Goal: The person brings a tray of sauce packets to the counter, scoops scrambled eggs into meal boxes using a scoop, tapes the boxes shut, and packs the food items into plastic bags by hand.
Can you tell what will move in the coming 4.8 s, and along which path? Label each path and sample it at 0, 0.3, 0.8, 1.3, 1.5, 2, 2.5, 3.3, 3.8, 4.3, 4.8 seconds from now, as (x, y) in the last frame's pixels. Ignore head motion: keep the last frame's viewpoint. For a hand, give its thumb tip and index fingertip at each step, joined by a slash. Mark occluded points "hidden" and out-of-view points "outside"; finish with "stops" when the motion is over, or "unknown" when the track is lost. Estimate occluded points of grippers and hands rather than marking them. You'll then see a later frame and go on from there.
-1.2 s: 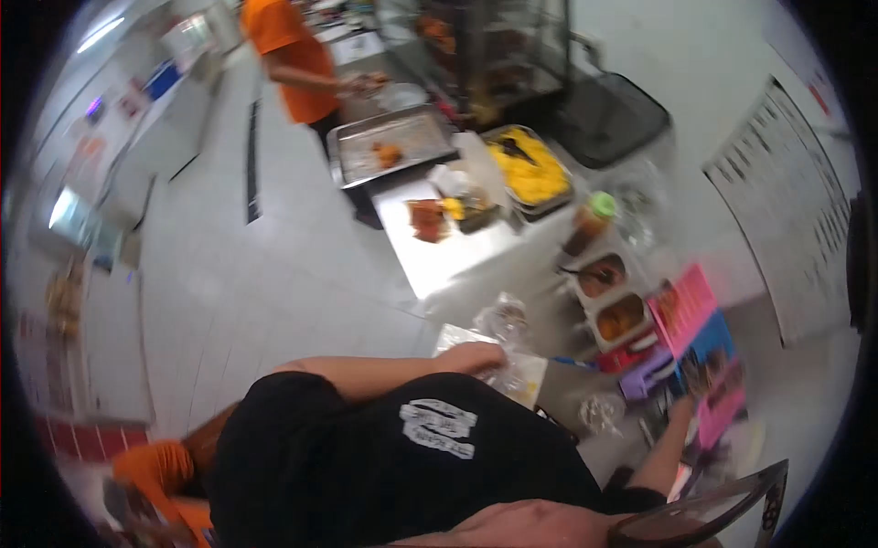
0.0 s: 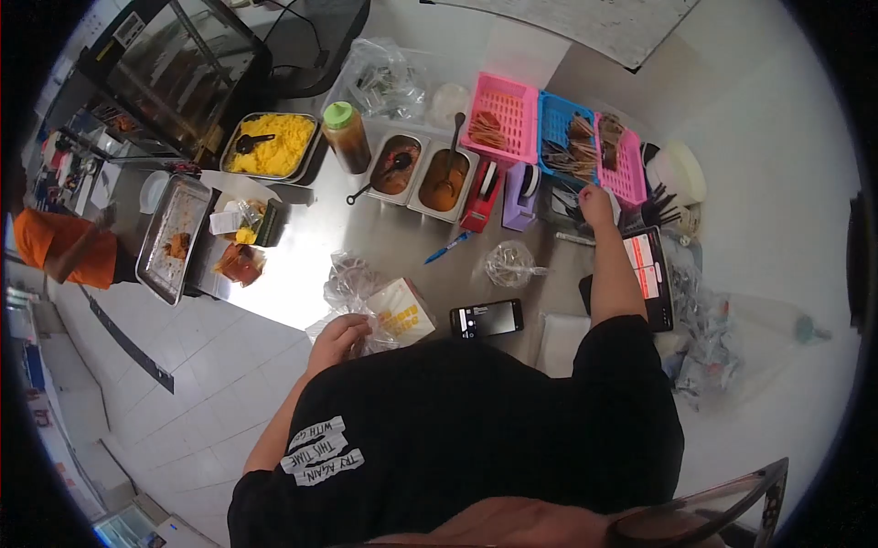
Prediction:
clear plastic bag with white meal box: (377, 312) (373, 314) (364, 321) (354, 324) (355, 323) (356, 326) (355, 327) (352, 321) (355, 323) (358, 323) (365, 315)
thin twist tie: hidden (567, 184) (394, 299) (360, 313) (360, 316) hidden hidden hidden (359, 328) (362, 328) hidden
left hand: (366, 348)/(367, 331) (355, 340)/(362, 325) (342, 342)/(360, 333) (343, 335)/(352, 320) (343, 340)/(356, 324) (341, 331)/(355, 324) (339, 339)/(351, 325) (357, 323)/(353, 318) (357, 333)/(349, 331) (358, 336)/(352, 333) (360, 330)/(354, 324)
right hand: (582, 194)/(583, 193) (572, 195)/(567, 196) (398, 301)/(403, 300) (368, 319)/(366, 313) (368, 323)/(365, 316) (368, 325)/(362, 317) (371, 327)/(363, 318) (361, 329)/(363, 321) (368, 330)/(368, 324) (372, 325)/(369, 319) (372, 343)/(372, 339)

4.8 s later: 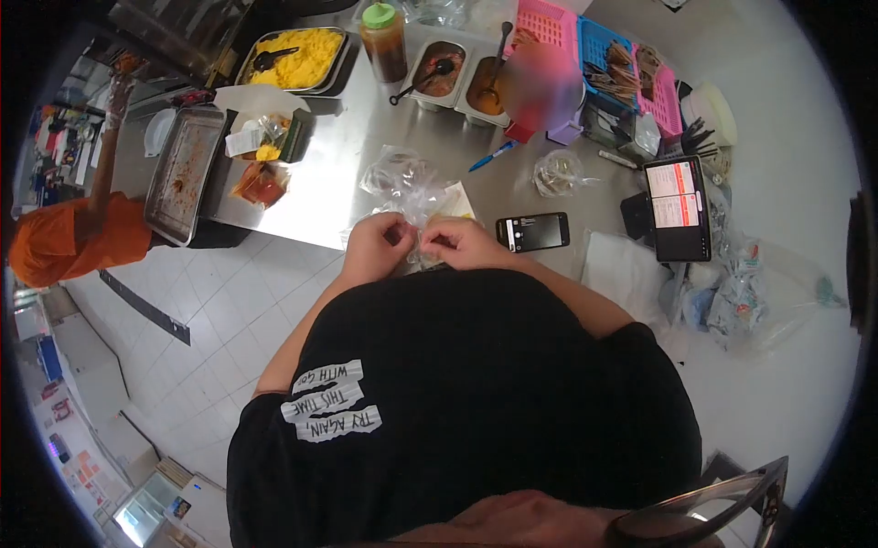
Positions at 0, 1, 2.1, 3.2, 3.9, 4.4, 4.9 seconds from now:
clear plastic bag with white meal box: (418, 216) (431, 216) (430, 216) hidden hidden hidden (462, 203)
left hand: (412, 234)/(405, 229) (412, 230)/(404, 228) (409, 230)/(404, 228) (680, 233)/(683, 244) (694, 235)/(688, 239) (670, 212)/(667, 218) (672, 209)/(663, 220)
right hand: (427, 248)/(426, 244) (524, 124)/(524, 128) (528, 138)/(534, 137) (642, 538)/(654, 538) outside outside outside

